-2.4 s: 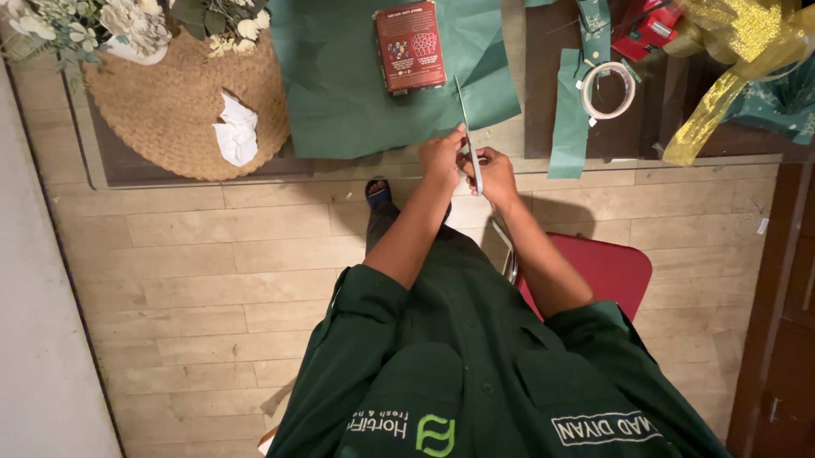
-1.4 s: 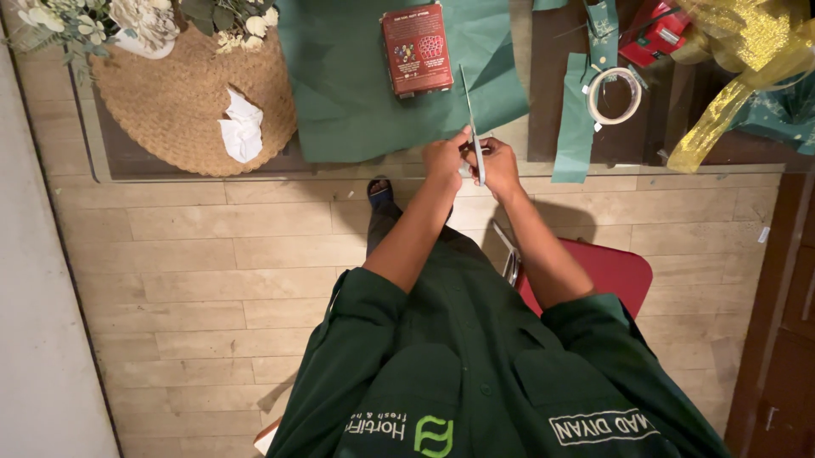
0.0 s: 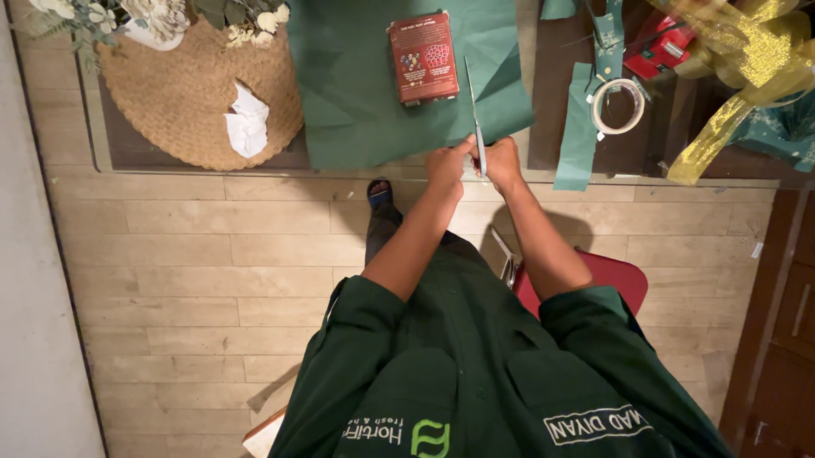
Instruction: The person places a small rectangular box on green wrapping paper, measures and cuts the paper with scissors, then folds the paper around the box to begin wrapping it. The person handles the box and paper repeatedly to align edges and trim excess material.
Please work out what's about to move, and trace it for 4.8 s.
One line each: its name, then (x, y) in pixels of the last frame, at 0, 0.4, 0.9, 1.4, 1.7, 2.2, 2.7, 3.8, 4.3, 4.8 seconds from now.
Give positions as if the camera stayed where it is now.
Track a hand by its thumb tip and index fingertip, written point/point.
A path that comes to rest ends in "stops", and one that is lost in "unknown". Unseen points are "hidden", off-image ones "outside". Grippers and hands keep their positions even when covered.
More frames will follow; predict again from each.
white-handled scissors: (476, 121) (476, 116) (477, 113) (478, 106) (477, 105) (478, 101) (477, 97) (476, 83) (477, 78) (477, 73)
left hand: (470, 138)/(467, 149) (470, 139)/(465, 143) (472, 143)/(465, 146) (475, 147)/(469, 147) (475, 148)/(468, 154) (476, 152)/(468, 154) (476, 155)/(470, 158) (478, 162)/(471, 164) stops
right hand: (467, 145)/(473, 155) (470, 143)/(473, 150) (471, 138)/(475, 145) (471, 130)/(474, 132) (470, 127)/(473, 128) (470, 123)/(477, 121) (469, 118)/(478, 117) (471, 106)/(479, 105) (469, 102)/(478, 98) (470, 96)/(478, 91)

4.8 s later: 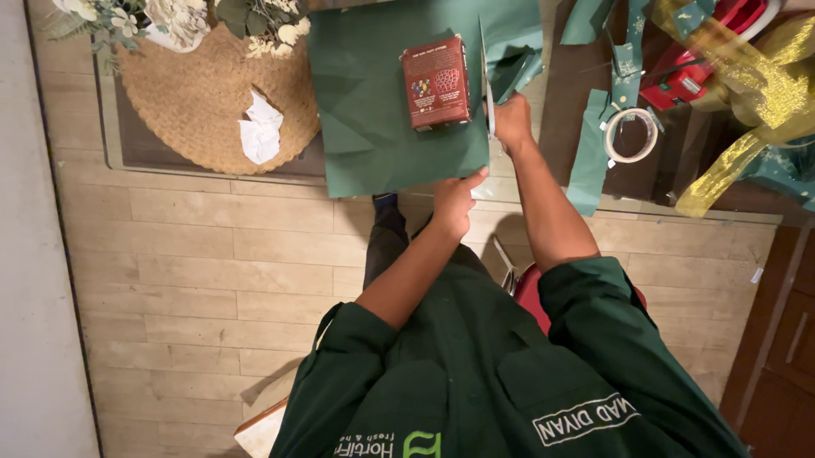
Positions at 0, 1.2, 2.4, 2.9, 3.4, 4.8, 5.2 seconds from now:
green wrapping paper sheet: (400, 97) (400, 100) (395, 101) (400, 126) (423, 136) (419, 122) (420, 126)
white-handled scissors: (486, 80) (487, 67) (535, 108) (555, 122) (526, 117) (515, 90) (513, 92)
left hand: (484, 172)/(478, 173) (486, 175)/(479, 178) (473, 130)/(470, 131) (496, 33)/(488, 29) (509, 39)/(508, 37) (498, 19)/(493, 16) (495, 20)/(494, 19)
right hand: (478, 103)/(487, 98) (482, 92)/(483, 98) (518, 127)/(520, 132) (525, 147)/(551, 141) (506, 154)/(516, 151) (496, 123)/(512, 113) (497, 123)/(513, 115)

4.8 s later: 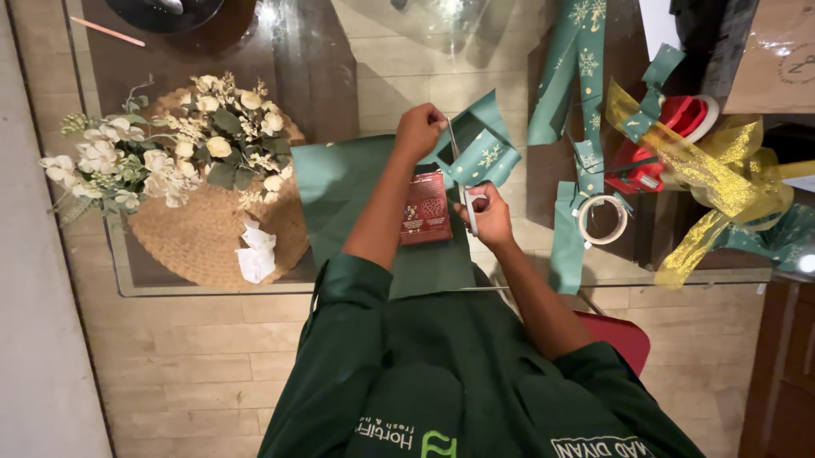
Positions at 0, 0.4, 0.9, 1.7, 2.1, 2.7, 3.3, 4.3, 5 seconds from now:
small red box: (425, 207) (425, 207) (425, 207) (448, 215) (457, 214) (475, 193) (464, 207) (432, 248) (424, 254)
green wrapping paper sheet: (386, 214) (387, 217) (396, 228) (396, 228) (414, 232) (442, 213) (446, 214) (454, 233) (439, 223)
white-handled scissors: (462, 181) (462, 182) (506, 155) (533, 193) stops
wide green paper offcut: (478, 142) (478, 142) (522, 124) (571, 235) stops
left hand: (444, 123)/(440, 122) (443, 124)/(442, 123) (421, 166)/(417, 148) (435, 259)/(422, 221) (374, 265)/(353, 247) (390, 241)/(375, 223) (391, 237)/(378, 217) (386, 274)/(380, 260) (403, 286)/(399, 290)
right hand: (456, 206)/(469, 196) (457, 206)/(470, 197) (510, 189)/(522, 166) (475, 225)/(496, 212) (460, 231)/(492, 210) (467, 217)/(503, 192) (466, 219)/(483, 206) (430, 268)/(448, 244) (415, 274)/(441, 254)

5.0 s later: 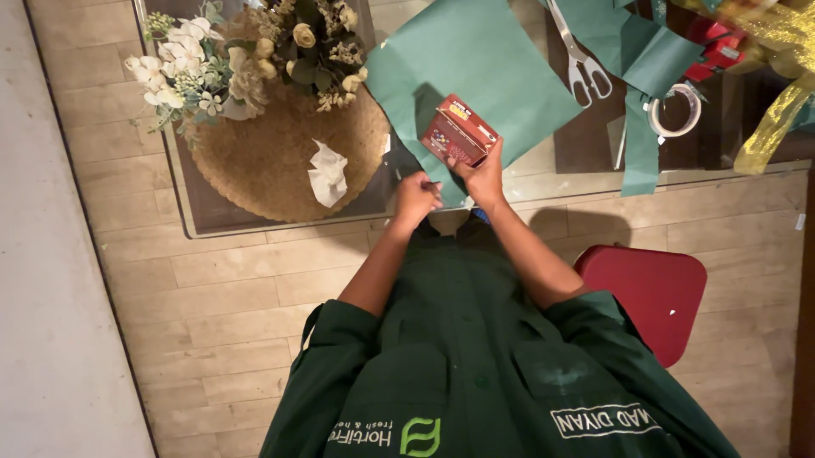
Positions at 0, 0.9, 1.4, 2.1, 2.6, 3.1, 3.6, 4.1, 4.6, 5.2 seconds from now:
small red box: (460, 134) (453, 168) (446, 180) (452, 178) (452, 178) (451, 173) (451, 151) (456, 130) stops
green wrapping paper sheet: (474, 87) (508, 101) stops
left hand: (440, 185)/(436, 189) (419, 163)/(415, 163) (412, 167)/(408, 164) (417, 163)/(413, 161) (418, 163)/(412, 150) (428, 191)/(427, 163) (429, 164)/(426, 145) (434, 140)/(426, 117) (434, 132)/(427, 125) (433, 131)/(425, 115)
right hand: (452, 157)/(478, 132) (460, 184)/(468, 157) (452, 192)/(467, 166) (456, 193)/(470, 164) (456, 191)/(469, 164) (456, 191)/(468, 169) (457, 176)/(476, 139) (462, 160)/(481, 125) (463, 154)/(485, 114) (458, 184)/(474, 117)

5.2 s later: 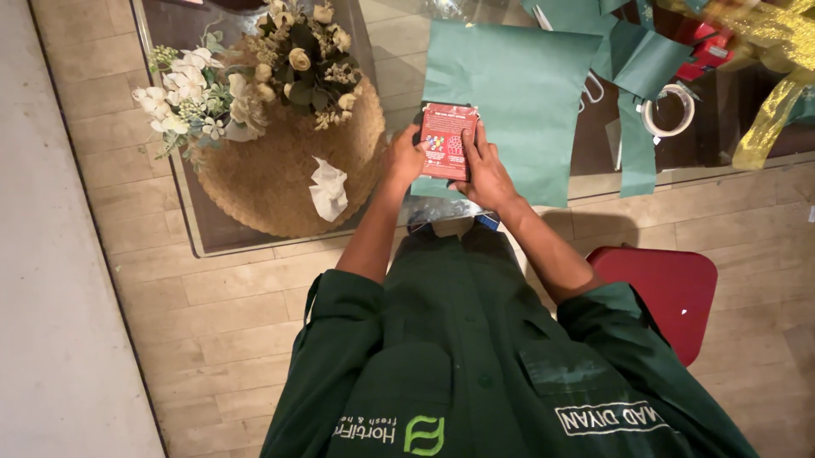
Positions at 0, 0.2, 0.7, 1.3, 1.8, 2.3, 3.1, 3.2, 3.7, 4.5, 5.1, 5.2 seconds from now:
small red box: (447, 141) (445, 139) (446, 126) (452, 108) (450, 89) (453, 72) (458, 68) (458, 68) (457, 71) (442, 86) stops
white-handled scissors: (590, 85) (590, 85) (590, 85) (590, 85) (590, 85) (590, 85) (590, 85) (590, 85) (590, 85) (581, 33) (592, 33) (596, 33)
left hand: (426, 142)/(418, 127) (425, 140)/(419, 130) (428, 111)/(424, 127) (443, 107)/(427, 93) (443, 80)/(432, 76) (441, 63)/(431, 64) (444, 55)/(429, 54) (445, 55)/(426, 53) (455, 63)/(433, 56) (439, 78)/(418, 73) stops
right hand: (452, 193)/(465, 127) (452, 187)/(464, 125) (457, 159)/(465, 109) (463, 114)/(470, 101) (468, 88)/(466, 79) (475, 102)/(466, 62) (480, 100)/(482, 88) (481, 100)/(483, 88) (487, 97)/(484, 83) (586, 76)/(589, 60) (586, 80)/(596, 50) (590, 71)/(590, 55)

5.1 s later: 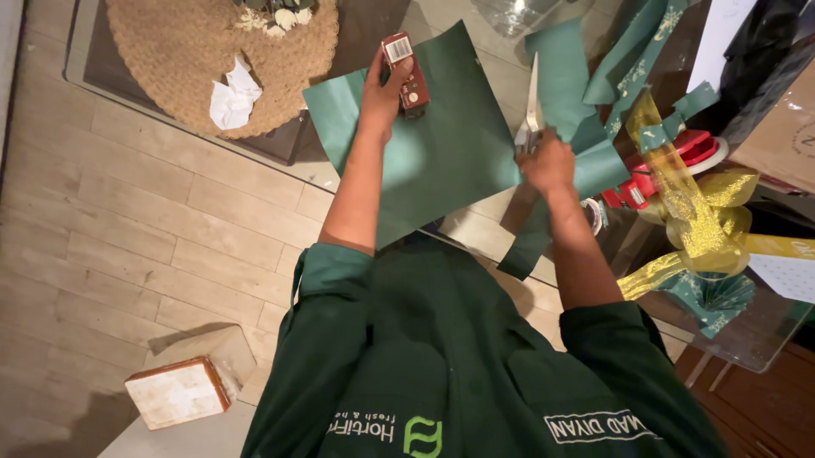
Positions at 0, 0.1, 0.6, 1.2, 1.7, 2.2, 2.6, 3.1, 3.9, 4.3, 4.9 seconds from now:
small red box: (405, 73) (405, 71) (406, 78) (407, 80) (401, 80) (402, 81) (398, 82) (395, 81) (353, 6) (336, 10) (336, 10)
green wrapping paper sheet: (418, 137) (418, 137) (418, 137) (418, 137) (418, 137) (418, 137) (418, 137) (418, 137) (418, 137) (366, 90) (299, 100)
white-handled scissors: (531, 117) (534, 119) (474, 119) (436, 123) (433, 121) (439, 133) (432, 123) (442, 145) (466, 109) (519, 77) (488, 97)
left hand: (406, 61)/(389, 42) (405, 62)/(388, 43) (405, 68)/(387, 49) (407, 73)/(390, 54) (401, 74)/(381, 57) (403, 73)/(382, 54) (398, 72)/(378, 55) (395, 73)/(376, 57) (346, 27)/(299, 6) (384, 101)/(375, 62) (375, 144)/(374, 82)
right hand: (521, 155)/(542, 136) (528, 150)/(536, 136) (474, 145)/(476, 124) (438, 142)/(442, 119) (432, 137)/(437, 114) (442, 155)/(447, 131) (433, 143)/(438, 121) (443, 167)/(449, 142) (461, 139)/(475, 121) (512, 115)/(522, 100) (372, 145)/(416, 95)

